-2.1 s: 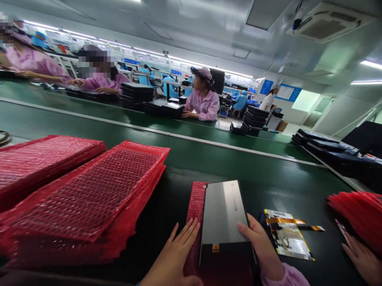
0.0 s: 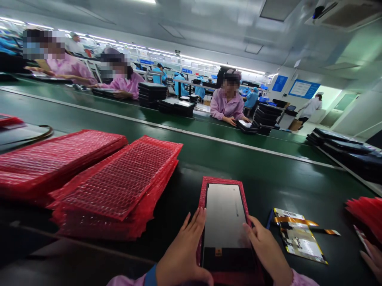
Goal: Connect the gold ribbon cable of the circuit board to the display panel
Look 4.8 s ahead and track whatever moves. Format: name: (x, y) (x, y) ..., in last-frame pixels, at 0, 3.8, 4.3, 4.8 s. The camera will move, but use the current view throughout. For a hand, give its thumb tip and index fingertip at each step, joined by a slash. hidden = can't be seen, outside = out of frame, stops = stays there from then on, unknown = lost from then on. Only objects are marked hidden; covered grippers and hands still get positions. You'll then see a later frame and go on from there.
display panel with silver back: hidden hidden (144, 206) (184, 239)
red bubble wrap bag: (128, 175) (130, 175) (144, 201) (188, 230)
left hand: (214, 285)/(206, 211) (99, 161)/(97, 164) (143, 167)/(128, 179) (176, 200)/(166, 209)

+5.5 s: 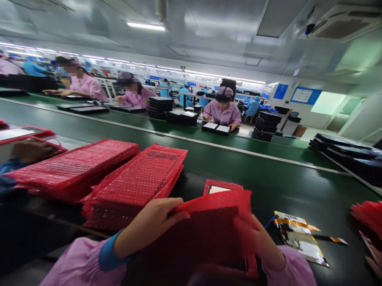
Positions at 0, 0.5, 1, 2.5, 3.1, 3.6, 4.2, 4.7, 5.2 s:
display panel with silver back: (200, 237) (226, 229) hidden (226, 216) (227, 211) stops
red bubble wrap bag: (200, 234) (181, 232) (214, 224) (230, 223) (228, 216) stops
circuit board with gold ribbon cable: (300, 238) (300, 238) (300, 238) (291, 228) (296, 226) (298, 227) (291, 223) (287, 225) (286, 225)
left hand: (189, 211)/(173, 219) (166, 216)/(158, 220) (202, 208)/(202, 210) (211, 222)/(203, 206) (211, 259)/(206, 217) (218, 244)/(219, 241) (217, 251)/(217, 229) (216, 262)/(212, 220) (216, 256)/(225, 240)
right hand: (231, 223)/(229, 225) (258, 222)/(254, 211) unknown

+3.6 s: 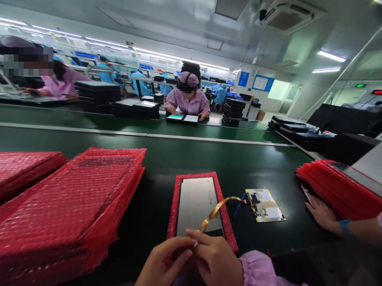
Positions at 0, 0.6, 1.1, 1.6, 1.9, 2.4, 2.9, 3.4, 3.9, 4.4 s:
circuit board with gold ribbon cable: (264, 205) (258, 205) (255, 207) (255, 206) (254, 205) (253, 204) (254, 204) (255, 204) (252, 204) (250, 204)
left hand: (192, 248)/(194, 242) (191, 255)/(190, 231) (194, 262)/(185, 221) (194, 256)/(202, 236) (191, 258)/(201, 240) (193, 254)/(201, 249) stops
right hand: (195, 263)/(179, 245) (204, 231)/(205, 236) (202, 228)/(202, 226) (203, 222)/(202, 221) (202, 225)/(201, 225) (200, 227)/(198, 230) stops

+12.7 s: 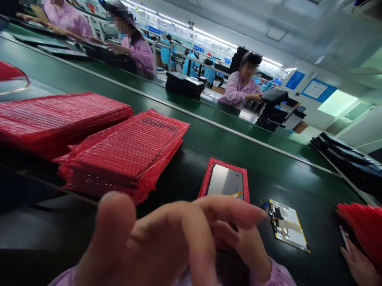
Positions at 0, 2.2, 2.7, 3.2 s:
display panel with silver back: (226, 189) hidden hidden (219, 195)
circuit board with gold ribbon cable: (288, 225) (279, 217) (279, 218) (280, 220)
right hand: (234, 223)/(237, 225) (294, 208)/(284, 204) unknown

